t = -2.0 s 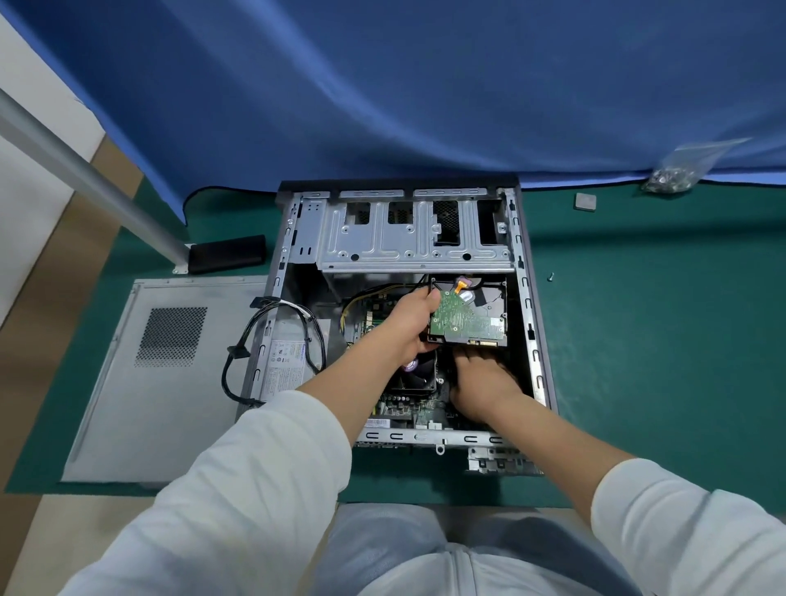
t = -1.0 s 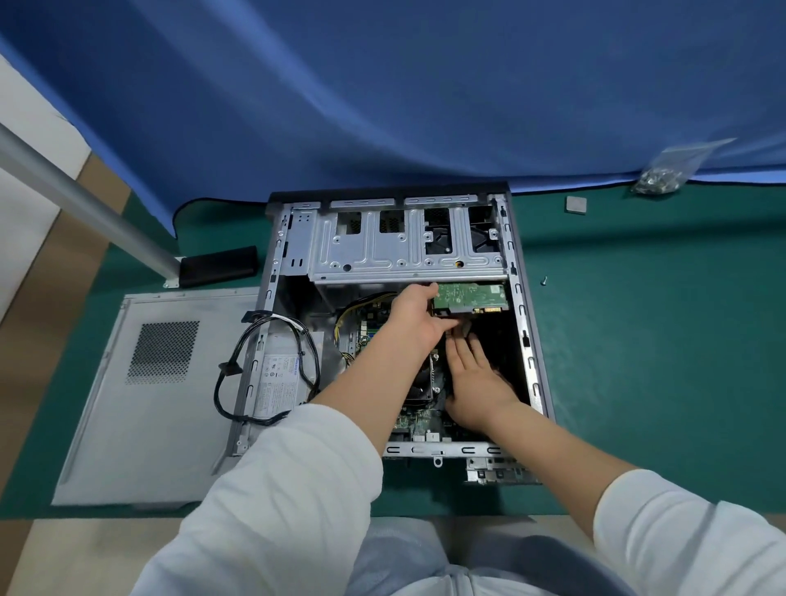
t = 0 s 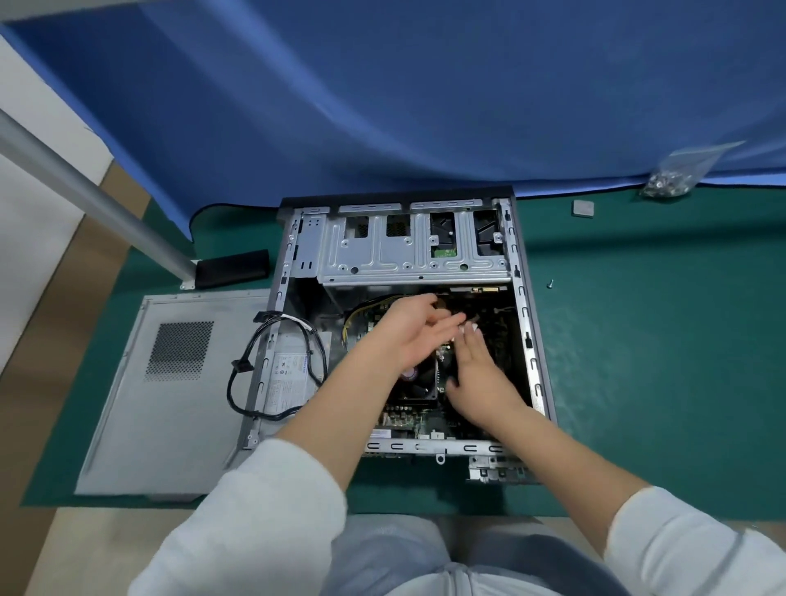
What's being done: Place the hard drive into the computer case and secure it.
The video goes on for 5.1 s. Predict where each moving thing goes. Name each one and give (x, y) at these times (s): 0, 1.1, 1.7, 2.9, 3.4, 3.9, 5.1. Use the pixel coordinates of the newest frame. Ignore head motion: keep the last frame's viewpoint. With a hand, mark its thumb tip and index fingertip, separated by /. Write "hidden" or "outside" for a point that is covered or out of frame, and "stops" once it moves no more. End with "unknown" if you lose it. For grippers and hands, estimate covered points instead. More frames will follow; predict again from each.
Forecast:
slim silver screwdriver: (233, 456) (240, 422) (146, 276) (263, 289) (319, 259) (327, 257) (323, 253)
left hand: (436, 323)/(439, 300) (252, 429)/(247, 420) (204, 267)/(205, 260) (295, 277)/(314, 278) (256, 271)/(263, 266) (282, 268)/(285, 261) (284, 254)/(293, 255)
right hand: (450, 377)/(459, 325) (295, 364)/(288, 343) (273, 298)/(228, 271) (259, 280)/(261, 285) (325, 256)/(332, 261) (337, 274)/(338, 270) (329, 258)/(340, 267)

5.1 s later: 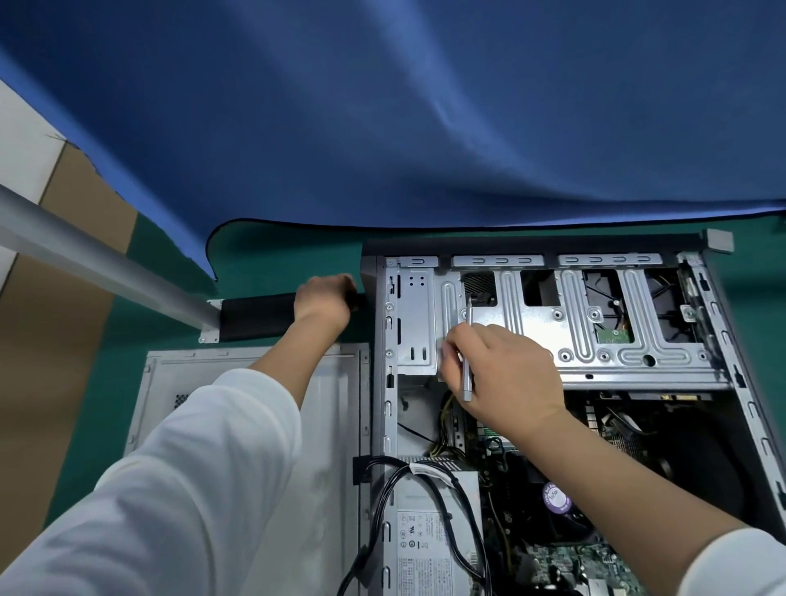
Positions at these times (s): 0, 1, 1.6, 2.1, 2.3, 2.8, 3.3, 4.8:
slim silver screwdriver: (467, 356) (468, 356) (638, 369) (677, 376) (704, 366) outside outside outside
left hand: (339, 296)/(348, 295) (342, 297)/(350, 296) (498, 333)/(504, 337) (543, 330)/(552, 334) (567, 340)/(573, 348) outside outside outside
right hand: (450, 343)/(462, 353) (450, 346)/(461, 351) (597, 342)/(608, 355) (645, 370)/(654, 368) (681, 365)/(682, 370) outside outside outside

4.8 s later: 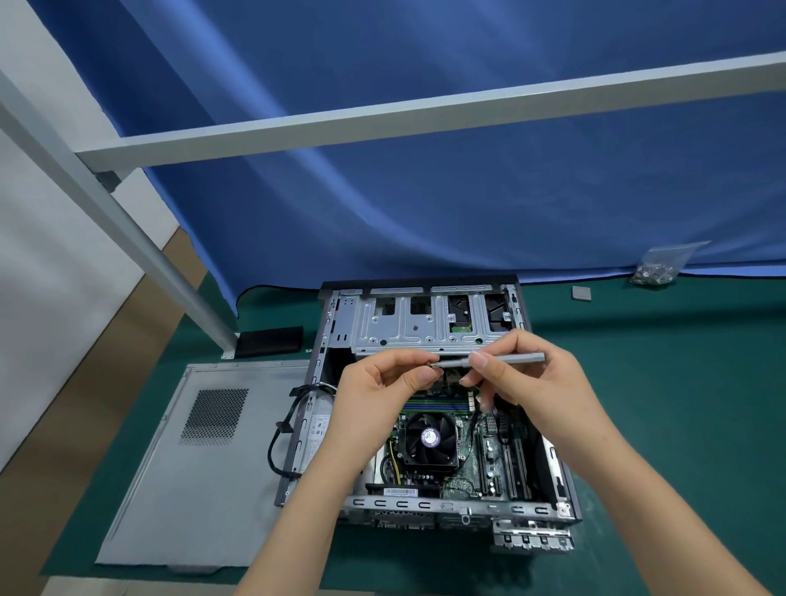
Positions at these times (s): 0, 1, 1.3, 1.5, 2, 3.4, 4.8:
slim silver screwdriver: (491, 360) (541, 298) (525, 295) (525, 294) (522, 298) (520, 298) (510, 299)
small silver screw: (434, 365) (502, 305) (500, 308) stops
left hand: (437, 371)/(438, 357) (440, 357)/(443, 322) (451, 360)/(466, 333) (446, 353)/(466, 334) (447, 352)/(464, 331) (454, 354)/(463, 333) (456, 373)/(453, 372)
right hand: (473, 358)/(477, 367) (520, 299)/(525, 302) (509, 293)/(517, 299) (512, 290)/(519, 297) (510, 295)/(519, 301) (508, 298)/(515, 302) (514, 292)/(514, 290)

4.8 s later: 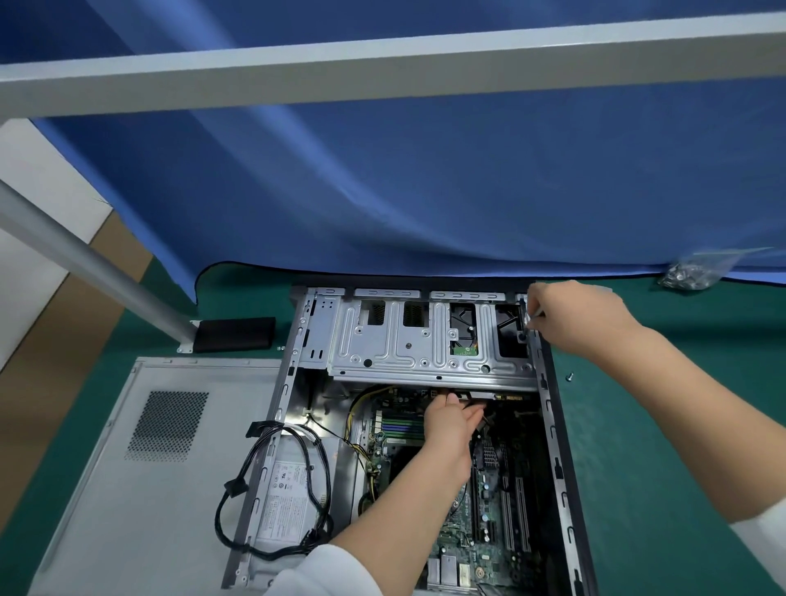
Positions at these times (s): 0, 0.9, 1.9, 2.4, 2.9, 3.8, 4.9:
right hand: (536, 312)/(535, 310) (549, 313)/(532, 315) (522, 301)/(555, 314) (522, 300)/(551, 312) (554, 310)/(529, 316) (522, 307)/(555, 315) (525, 313)/(553, 313)

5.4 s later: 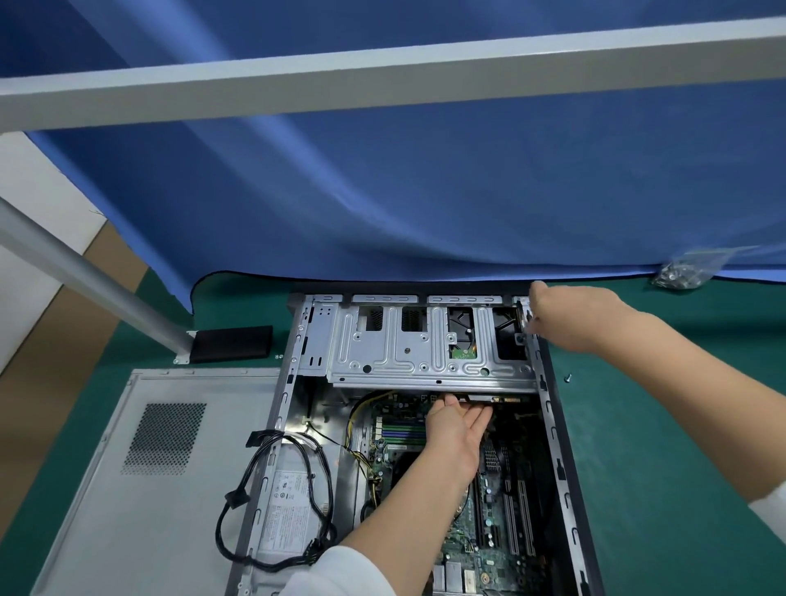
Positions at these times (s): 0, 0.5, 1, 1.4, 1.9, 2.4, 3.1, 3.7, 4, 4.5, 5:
slim silver screwdriver: (526, 322) (524, 325) (521, 325) (524, 328) (522, 328) (514, 371) (518, 368) (484, 399) (487, 415) (495, 421) (502, 419)
small silver screw: (408, 350) (408, 350) (408, 350) (408, 350) (408, 350) (408, 350) (409, 349) (432, 377) (435, 389) (443, 408) (454, 413)
left hand: (458, 412)/(438, 403) (460, 413)/(440, 404) (458, 413)/(438, 404) (457, 413)/(438, 403) (455, 408)/(445, 398) (386, 389)/(391, 379) (406, 343)/(408, 347) (423, 377)/(432, 370) (429, 389)/(439, 383) (437, 402)/(447, 403) (452, 398)/(449, 389)
right hand: (530, 314)/(549, 309) (524, 313)/(540, 308) (517, 310)/(542, 317) (535, 316)/(552, 321) (535, 321)/(544, 325) (505, 367)/(501, 364) (511, 364)/(504, 360) (478, 403)/(475, 392) (480, 419)/(477, 409) (483, 421)/(482, 420) (491, 420)/(488, 415)

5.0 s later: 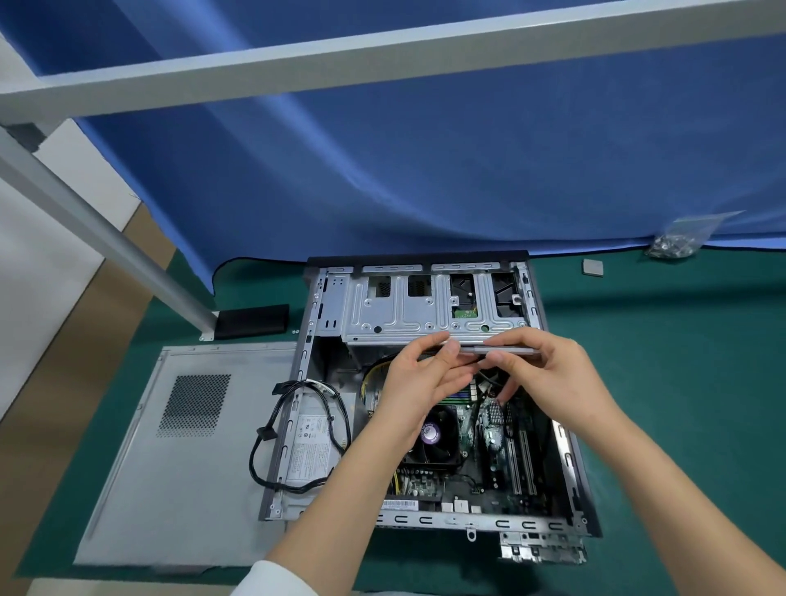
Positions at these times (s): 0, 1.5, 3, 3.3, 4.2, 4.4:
slim silver screwdriver: (497, 350) (463, 308) (457, 316) stops
small silver screw: (456, 350) (456, 324) stops
right hand: (488, 353)/(485, 347) (474, 294)/(455, 298) (446, 302)/(464, 295) (443, 297)/(461, 297) (448, 295)/(469, 297) (455, 295)/(451, 288)

